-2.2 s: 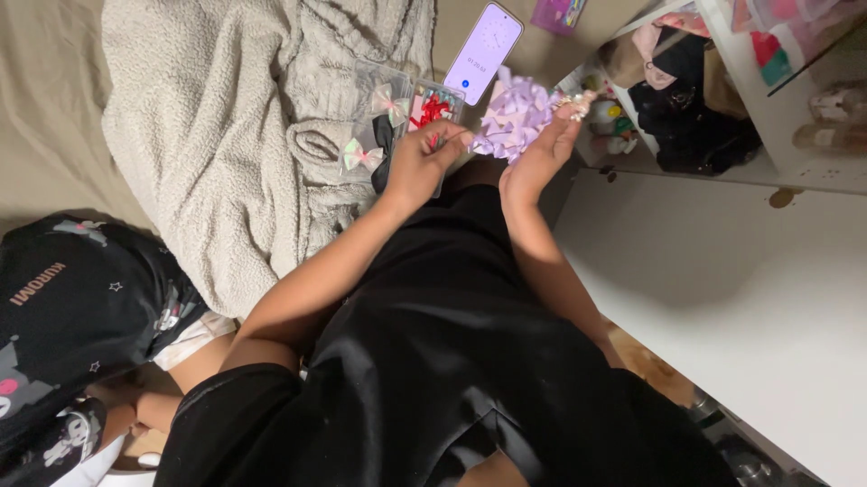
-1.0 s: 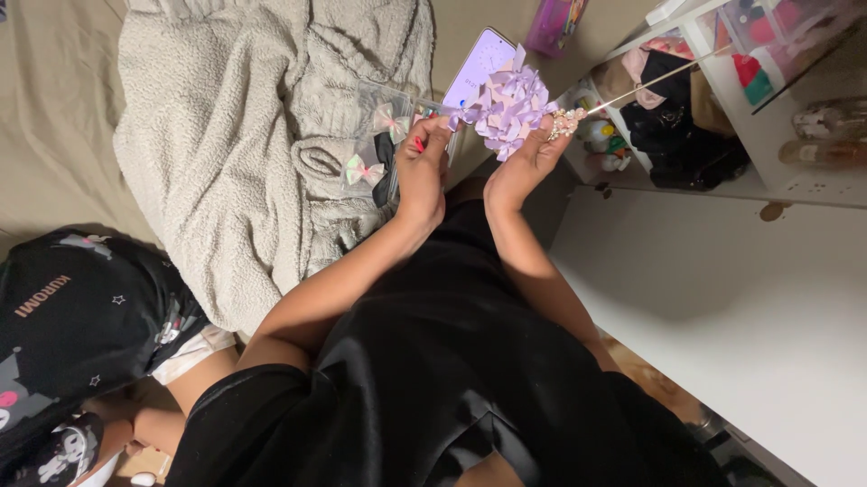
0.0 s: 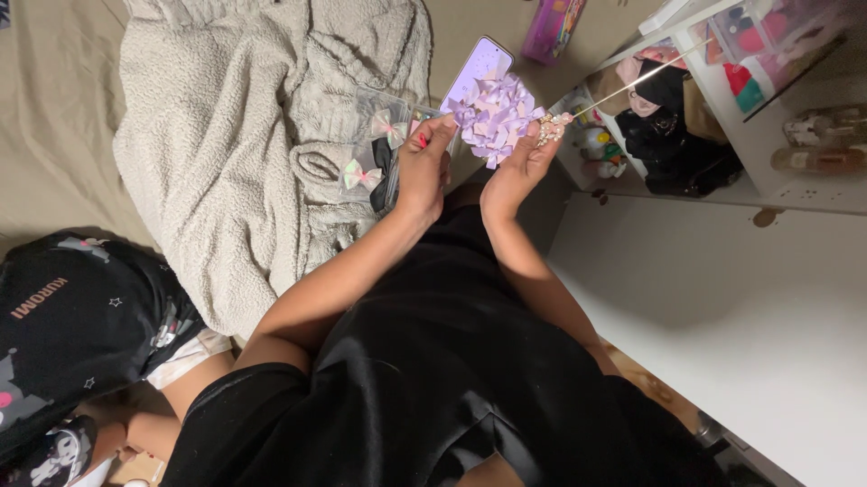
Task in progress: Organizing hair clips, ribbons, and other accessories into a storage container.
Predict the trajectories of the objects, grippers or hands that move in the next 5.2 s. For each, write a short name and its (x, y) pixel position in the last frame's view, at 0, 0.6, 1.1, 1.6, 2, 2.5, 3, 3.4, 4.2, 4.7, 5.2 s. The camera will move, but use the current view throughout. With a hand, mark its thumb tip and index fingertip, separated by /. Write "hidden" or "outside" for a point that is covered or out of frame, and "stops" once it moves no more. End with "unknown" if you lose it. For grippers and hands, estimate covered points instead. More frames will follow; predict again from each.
purple curly ribbon bows on card: (496, 115) (495, 116) (493, 117) (495, 123) (493, 124) (489, 128) stops
left hand: (447, 122)/(456, 123) (459, 138)/(467, 145) (461, 142)/(464, 148) (456, 153)/(459, 156) (461, 155)/(461, 155) (458, 158)/(457, 160) (452, 155)/(448, 150) (450, 143)/(453, 149) (450, 149)/(452, 156) (461, 158)/(461, 153) (463, 158)/(453, 169)
right hand: (533, 129)/(557, 109) (534, 127)/(555, 108) (531, 127)/(543, 109) (535, 127)/(543, 110) (533, 126)/(536, 113) stops

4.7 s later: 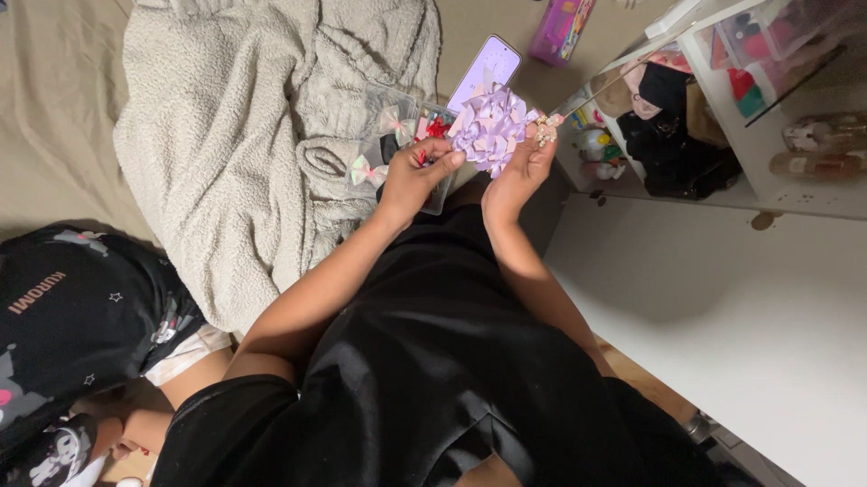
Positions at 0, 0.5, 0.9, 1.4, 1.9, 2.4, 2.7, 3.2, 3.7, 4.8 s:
purple curly ribbon bows on card: (489, 129) (488, 131) (491, 136) (403, 97) (303, 110) (316, 122) stops
floral metal hair stick: (546, 129) (545, 130) (545, 130) (547, 161) (517, 189) (509, 183) (499, 187) (501, 184) (504, 182) (513, 191)
pastel bow clip: (368, 172) (368, 172) (368, 172) (368, 172) (368, 172) (368, 172) (358, 172) (373, 136) (387, 103) (317, 114)
pastel bow clip: (397, 122) (397, 122) (397, 122) (397, 122) (397, 122) (397, 122) (397, 122) (400, 122) (401, 94) (344, 115)
left hand: (460, 158)/(461, 153) (462, 158)/(452, 169) (463, 140)/(460, 140) (397, 115)/(397, 123) (293, 119)/(298, 126) (370, 164)/(361, 142) (360, 172)/(355, 162) (400, 135)/(392, 132) (395, 108)/(384, 104) (426, 171)/(425, 169)
right hand: (533, 131)/(541, 112) (532, 132)/(537, 117) (532, 135)/(539, 116) (541, 164)/(534, 156) (513, 191)/(504, 195) (504, 190)/(497, 195) (498, 190)/(488, 197) (498, 189)/(487, 195) (501, 187)/(490, 194) (516, 185)/(509, 195)

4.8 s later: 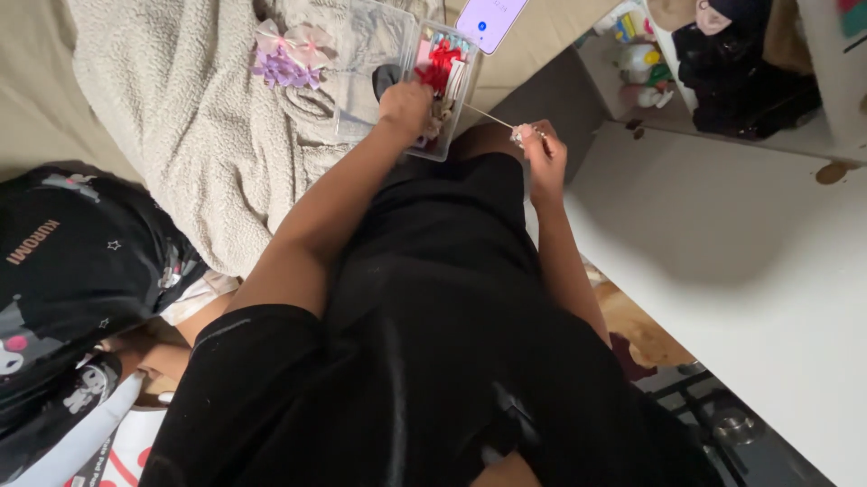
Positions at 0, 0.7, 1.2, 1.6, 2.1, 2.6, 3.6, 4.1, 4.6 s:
floral metal hair stick: (522, 134) (516, 144) (517, 141) (520, 141) (519, 145) (519, 154) (514, 150) stops
purple rectangular clip with flower: hidden (328, 105) (320, 123) (314, 139) stops
red curly ribbon bows on card: (440, 65) (440, 65) (440, 65) (440, 65) (440, 65) (440, 65) (456, 67) (458, 66) (450, 79)
left hand: (425, 104)/(424, 102) (311, 90)/(297, 80) (344, 62)/(334, 60) (414, 108)/(418, 100) (416, 114)/(419, 107) (433, 83)/(442, 65) (450, 94)/(464, 68) (455, 97)/(462, 90) (451, 131)/(440, 126)
right hand: (525, 127)/(517, 138) (529, 125)/(509, 139) (533, 130)/(514, 136) (534, 135)/(516, 138) (532, 139)/(514, 143) (531, 147)/(515, 155) (524, 143)/(508, 148) (522, 143)/(505, 148) (520, 141)/(508, 158)

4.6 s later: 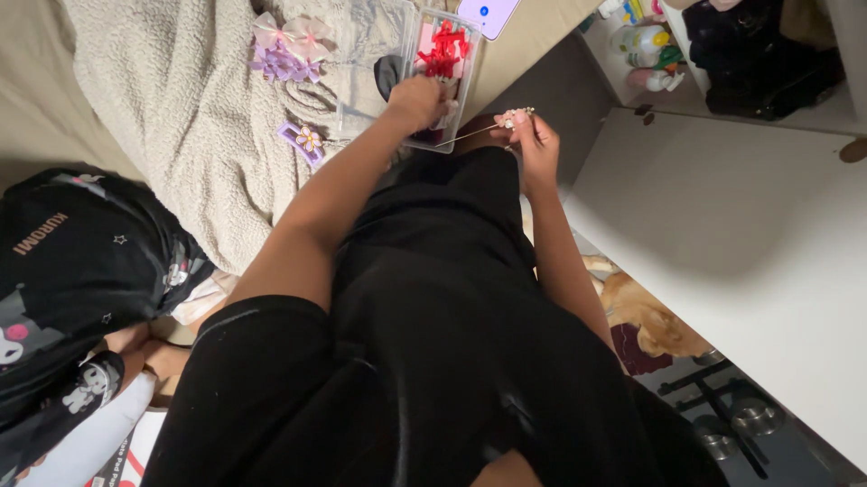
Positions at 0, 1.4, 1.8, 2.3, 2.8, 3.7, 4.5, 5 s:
floral metal hair stick: (513, 119) (507, 126) (509, 126) (514, 119) (518, 122) (555, 127) stops
red curly ribbon bows on card: (444, 50) (441, 58) (443, 48) (443, 39) (487, 84) (513, 116) stops
left hand: (451, 107)/(439, 102) (411, 74)/(410, 62) (414, 67)/(416, 69) (407, 47)/(414, 40) (444, 87)/(440, 91) (425, 71)/(427, 66) (429, 113)/(428, 107) (426, 85)/(429, 72)
right hand: (521, 113)/(510, 132) (515, 118)/(500, 125) (518, 118)/(507, 134) (526, 109)/(511, 117) (533, 91)/(516, 109) (534, 120)/(544, 130) (529, 121)/(539, 133) (529, 121)/(535, 129)

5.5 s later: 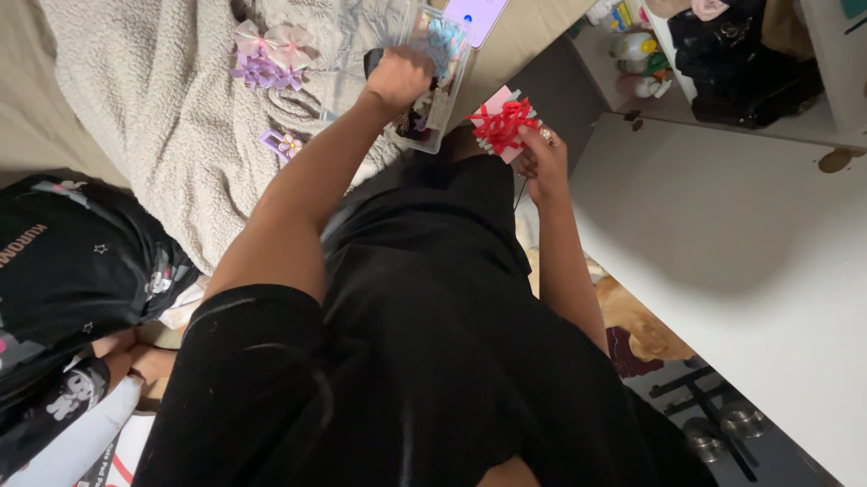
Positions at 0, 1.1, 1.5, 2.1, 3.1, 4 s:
floral metal hair stick: (546, 135) (543, 134) (540, 132) (539, 128) (533, 122) (508, 109)
red curly ribbon bows on card: (505, 124) (502, 125) (499, 122) (496, 120) (446, 35) (421, 46)
left hand: (413, 81)/(418, 68) (404, 40)/(414, 19) (407, 64)/(412, 55) (430, 71)/(421, 74) (433, 24)/(422, 16) (240, 54)/(236, 66)
right hand: (524, 128)/(534, 141) (522, 126)/(534, 139) (519, 124)/(529, 135) (516, 121)/(524, 130) (515, 115)/(517, 115) (489, 103)/(491, 102)

